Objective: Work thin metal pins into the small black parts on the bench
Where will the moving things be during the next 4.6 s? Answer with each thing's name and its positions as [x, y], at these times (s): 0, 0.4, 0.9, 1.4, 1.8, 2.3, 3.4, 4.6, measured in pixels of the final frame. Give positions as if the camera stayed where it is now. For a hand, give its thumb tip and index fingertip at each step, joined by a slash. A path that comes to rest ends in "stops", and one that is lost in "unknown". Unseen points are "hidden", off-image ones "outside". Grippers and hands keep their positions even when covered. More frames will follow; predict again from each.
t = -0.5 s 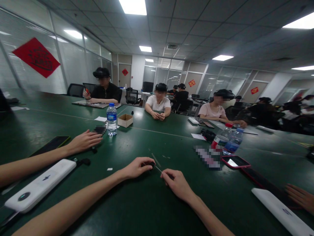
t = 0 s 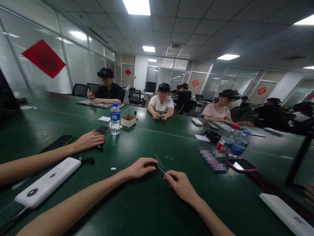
small black plastic part: [155, 167] [154, 165] [156, 167] [156, 171] [158, 175] [157, 175] [159, 174] [159, 170]
left hand: [156, 169]/[160, 165] [156, 168]/[160, 164] [157, 173]/[159, 166] [156, 177]/[158, 169] [136, 146]/[134, 138] [105, 139]/[95, 132] [132, 156]/[129, 151] [161, 175]/[163, 170]
right hand: [166, 174]/[165, 180] [166, 172]/[165, 179] [165, 171]/[166, 178] [163, 175]/[164, 170] [163, 176]/[164, 175] [163, 177]/[162, 174] stops

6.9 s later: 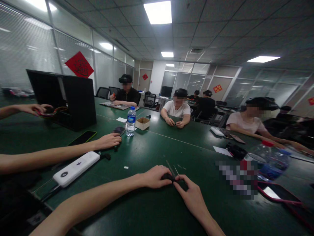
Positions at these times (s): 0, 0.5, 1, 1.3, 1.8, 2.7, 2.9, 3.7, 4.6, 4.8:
small black plastic part: [169, 177] [167, 177] [167, 177] [167, 176] [166, 172] [167, 179] [166, 179] [145, 160] stops
thin black-handled screwdriver: [181, 182] [180, 182] [180, 183] [179, 183] [181, 183] [180, 189] [179, 188] [180, 185] [187, 184] [192, 189]
dark smartphone with lit screen: [118, 132] [118, 132] [118, 132] [118, 132] [118, 132] [118, 132] [118, 132] [121, 130] [177, 152] [199, 149]
left hand: [172, 185]/[173, 178] [171, 184]/[171, 178] [170, 183]/[171, 177] [170, 180]/[171, 176] [169, 176]/[171, 173] [171, 186]/[172, 181] [170, 187]/[171, 181] [124, 136]/[111, 128] [174, 161]/[169, 145] [193, 159]/[190, 143]
right hand: [175, 182]/[175, 180] [175, 183]/[174, 181] [175, 183]/[174, 182] [176, 182]/[174, 183] [180, 183]/[180, 190] [179, 187]/[181, 193] [179, 188]/[181, 193] [180, 184]/[181, 188] [187, 182]/[184, 184] [192, 188]/[191, 191]

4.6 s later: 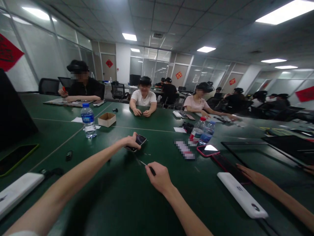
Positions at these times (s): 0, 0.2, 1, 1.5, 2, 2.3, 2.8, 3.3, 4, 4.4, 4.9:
small black plastic part: [110, 158] [110, 158] [110, 158] [110, 158] [110, 158] [110, 158] [105, 155] [130, 164] [127, 160] stops
thin black-handled screwdriver: [148, 167] [152, 170] [153, 169] [154, 168] [152, 168] [151, 165] [142, 167] stops
dark smartphone with lit screen: [137, 142] [158, 133] [178, 137] stops
left hand: [140, 149]/[136, 135] [158, 142]/[156, 128] [174, 139]/[174, 136] [177, 144]/[172, 132] [176, 143]/[175, 130] [159, 144]/[161, 133] [108, 156]/[111, 148] [133, 165]/[136, 160] stops
right hand: [147, 166]/[146, 168] [151, 169]/[151, 171] [152, 167]/[153, 169] [153, 167]/[153, 169] [152, 167]/[152, 168] [151, 164]/[149, 166] [140, 167]/[141, 168] [138, 166]/[140, 167] [140, 166]/[142, 169] [142, 165]/[143, 164] [141, 165]/[144, 166]

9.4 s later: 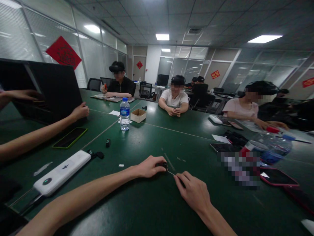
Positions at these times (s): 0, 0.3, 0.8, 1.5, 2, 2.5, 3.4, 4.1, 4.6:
thin black-handled screwdriver: [176, 176] [176, 175] [177, 176] [185, 174] [177, 174] [177, 176] [182, 172] [174, 172] [174, 171]
left hand: [166, 170]/[168, 166] [167, 170]/[168, 166] [167, 169]/[169, 167] [167, 169]/[170, 167] [166, 165]/[168, 162] [166, 168]/[169, 165] [166, 167]/[167, 167] [162, 162]/[166, 164] [165, 159]/[164, 167]
right hand: [177, 176]/[176, 177] [176, 176]/[177, 176] [178, 176]/[178, 178] [183, 172]/[181, 174] [177, 175]/[177, 177] [176, 176]/[176, 177] [181, 171]/[180, 172] [175, 177]/[173, 171] [176, 176]/[173, 171]

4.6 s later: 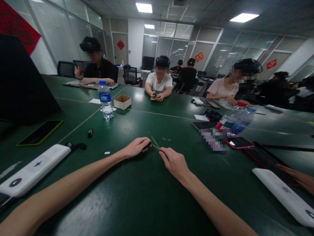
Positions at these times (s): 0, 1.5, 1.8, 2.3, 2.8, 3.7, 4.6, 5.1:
thin black-handled screwdriver: [160, 149] [160, 153] [159, 154] [155, 159] [159, 153] [160, 151] [139, 177] [159, 152]
left hand: [151, 139]/[151, 147] [154, 145]/[148, 152] [153, 145]/[148, 154] [152, 140]/[148, 150] [153, 141]/[148, 152] [154, 142]/[150, 151] [153, 139]/[150, 149] [153, 140]/[152, 148]
right hand: [161, 153]/[159, 150] [162, 156]/[160, 153] [161, 157]/[160, 155] [156, 160]/[156, 160] [160, 154]/[160, 156] [160, 154]/[161, 154] [144, 176]/[146, 174] [160, 154]/[160, 154]

